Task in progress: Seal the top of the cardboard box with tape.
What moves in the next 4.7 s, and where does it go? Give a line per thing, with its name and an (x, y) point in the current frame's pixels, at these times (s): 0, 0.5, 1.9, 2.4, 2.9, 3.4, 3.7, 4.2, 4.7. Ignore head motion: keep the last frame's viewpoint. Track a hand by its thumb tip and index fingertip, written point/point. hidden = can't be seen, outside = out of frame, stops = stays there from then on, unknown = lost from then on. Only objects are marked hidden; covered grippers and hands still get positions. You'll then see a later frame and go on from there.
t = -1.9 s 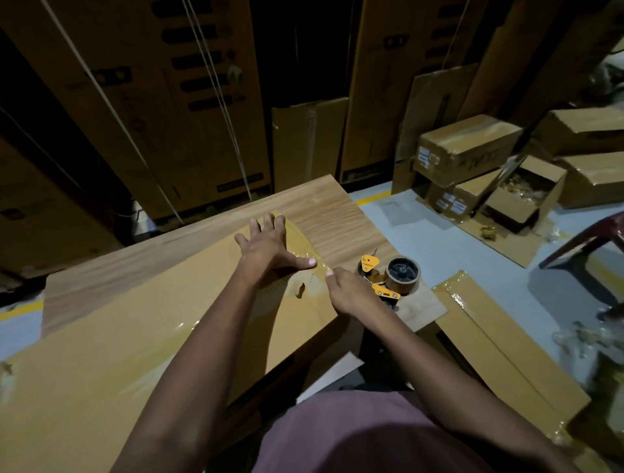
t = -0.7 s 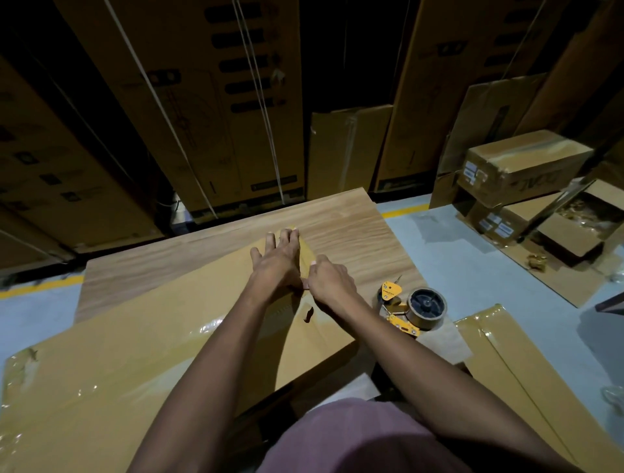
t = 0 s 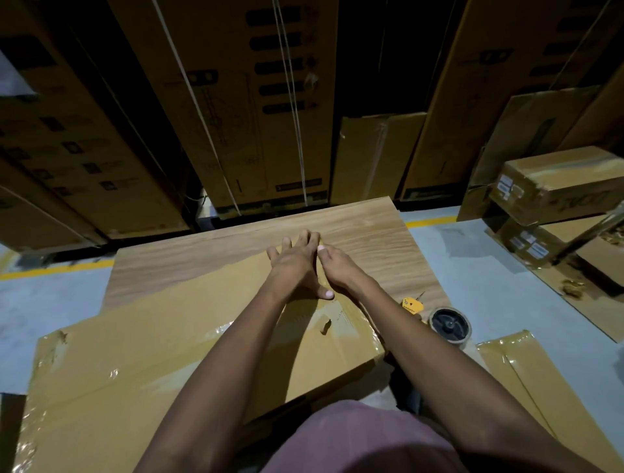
taped cardboard box with torn strip: (195, 356) (189, 352) (185, 368) (190, 361) (192, 360) (196, 354) (199, 354) (215, 352) (216, 375)
left hand: (329, 297)/(315, 232) (304, 275)/(317, 232) (310, 268)/(295, 219) (311, 266)/(298, 221) (321, 289)/(313, 235) (369, 296)/(367, 284) (367, 294)/(365, 283) (364, 294)/(365, 282) (357, 302)/(369, 285)
right hand: (320, 246)/(315, 244) (330, 267)/(328, 271) (335, 261)/(328, 262) (330, 261)/(341, 281) (361, 293)/(370, 315) (386, 320)/(375, 316) (383, 305)/(387, 335) (387, 326)/(385, 304) (389, 327)/(377, 305)

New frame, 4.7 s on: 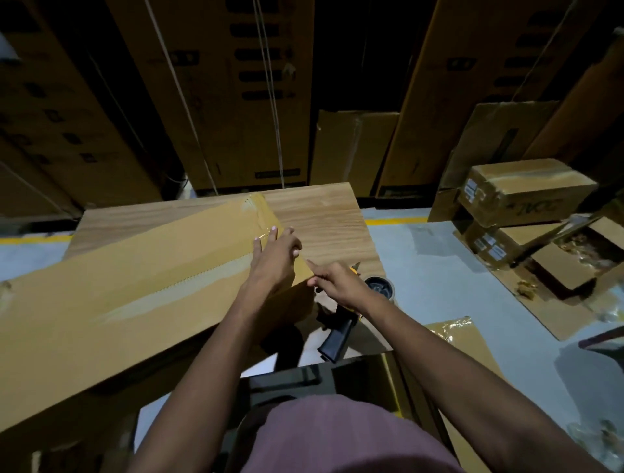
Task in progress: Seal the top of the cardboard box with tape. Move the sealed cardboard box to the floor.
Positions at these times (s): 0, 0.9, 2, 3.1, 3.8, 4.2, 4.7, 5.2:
taped cardboard box with torn strip: (146, 302) (138, 312) (119, 309) (156, 269) (186, 294) (192, 295) (236, 295) (412, 344)
left hand: (286, 255)/(299, 242) (264, 257)/(254, 239) (134, 304)/(154, 287) (64, 292)/(34, 259) (106, 311)/(60, 282) (114, 277)/(127, 283) (146, 308)/(155, 279) (355, 347)/(354, 285)
right hand: (313, 280)/(307, 262) (274, 239)/(291, 238) (146, 294)/(159, 271) (69, 334)/(106, 293) (189, 319)/(248, 299) (196, 314)/(244, 304) (254, 304)/(298, 299) (488, 380)/(514, 392)

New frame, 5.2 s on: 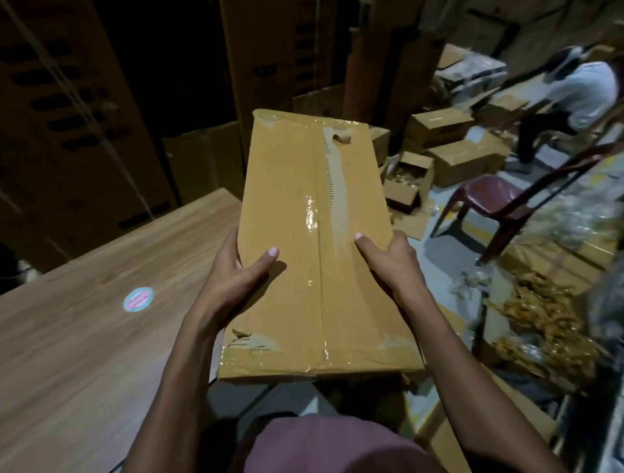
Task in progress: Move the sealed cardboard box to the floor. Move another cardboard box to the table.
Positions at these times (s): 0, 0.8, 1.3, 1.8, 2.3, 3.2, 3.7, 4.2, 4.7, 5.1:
taped cardboard box with torn strip: (317, 249) (449, 173) (446, 202) (426, 243) (427, 235) (261, 286) stops
left hand: (277, 248)/(259, 220) (390, 222)/(369, 232) (383, 247)/(368, 256) (392, 299)/(385, 309) (408, 294)/(407, 296) (340, 279)/(341, 279) (178, 339)/(178, 335) outside outside outside
right hand: (360, 233)/(379, 239) (457, 215)/(472, 229) (436, 229)/(451, 216) (442, 274)/(456, 272) (436, 270)/(441, 270) (369, 265)/(366, 262) (221, 294)/(213, 288) (57, 403)/(45, 407) outside outside

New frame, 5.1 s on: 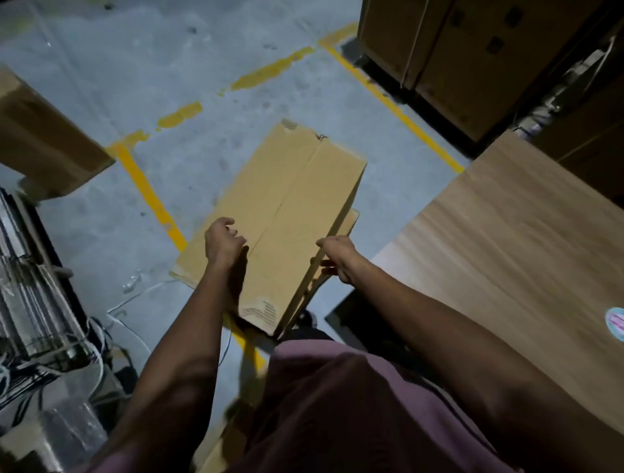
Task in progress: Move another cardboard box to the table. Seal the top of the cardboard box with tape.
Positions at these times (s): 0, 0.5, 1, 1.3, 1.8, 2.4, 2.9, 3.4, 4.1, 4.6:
cardboard box with scuffed corner: (278, 224) (278, 220) (276, 202) (287, 203) (351, 186) outside outside outside outside outside
left hand: (244, 242)/(234, 228) (239, 247)/(205, 213) (249, 197)/(208, 198) (261, 192)/(221, 211) (338, 167)/(256, 161) outside/(569, 261) outside outside outside outside
right hand: (320, 244)/(321, 248) (289, 255)/(295, 268) (301, 190)/(326, 200) (352, 174)/(374, 173) (492, 240)/(490, 211) outside outside outside outside outside

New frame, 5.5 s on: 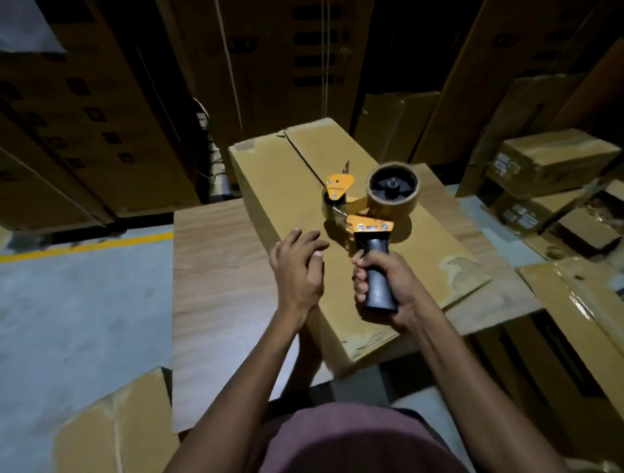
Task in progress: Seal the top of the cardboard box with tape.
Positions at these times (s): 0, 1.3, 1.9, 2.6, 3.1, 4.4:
cardboard box with scuffed corner: (341, 254) (360, 244) stops
yellow and black tape dispenser: (371, 222) (337, 172) (337, 172) (327, 149) (307, 112) (311, 144)
left hand: (317, 251)/(328, 245) (272, 156)/(286, 162) (280, 168)/(289, 165) (281, 149)/(281, 138) (277, 126)/(278, 115) (279, 147)/(279, 141)
right hand: (354, 264)/(355, 262) (336, 223)/(332, 222) (328, 216)/(324, 214) (327, 190)/(325, 187) (313, 146)/(318, 146) (320, 175)/(327, 180)

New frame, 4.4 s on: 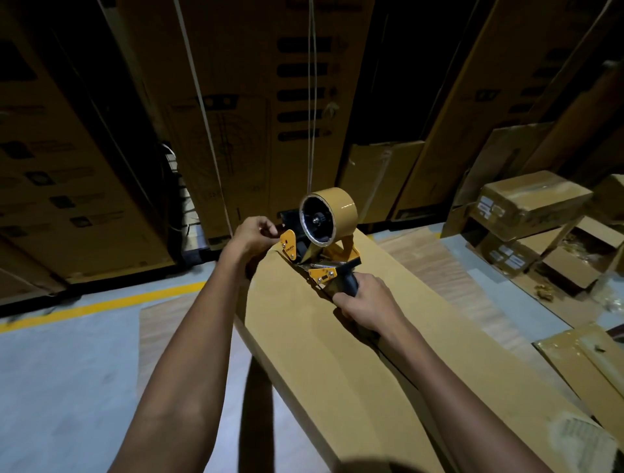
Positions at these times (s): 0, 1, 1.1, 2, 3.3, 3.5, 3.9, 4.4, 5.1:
yellow and black tape dispenser: (322, 252) (328, 265) (325, 265) (341, 283) (382, 324) (388, 331) (399, 342) (419, 360) (447, 386)
left hand: (277, 243)/(277, 237) (289, 247)/(285, 252) (283, 251)/(284, 252) (292, 248)/(288, 235) (329, 283)/(328, 262) (337, 299)/(339, 280) (343, 305)/(343, 287) (356, 323)/(357, 290) (378, 346)/(376, 311)
right hand: (337, 295)/(346, 300) (347, 311)/(352, 312) (346, 312)/(351, 309) (355, 321)/(359, 327) (397, 367)/(412, 379) (403, 376)/(420, 390) (420, 391)/(430, 404) (440, 415)/(451, 428) (466, 444)/(472, 452)

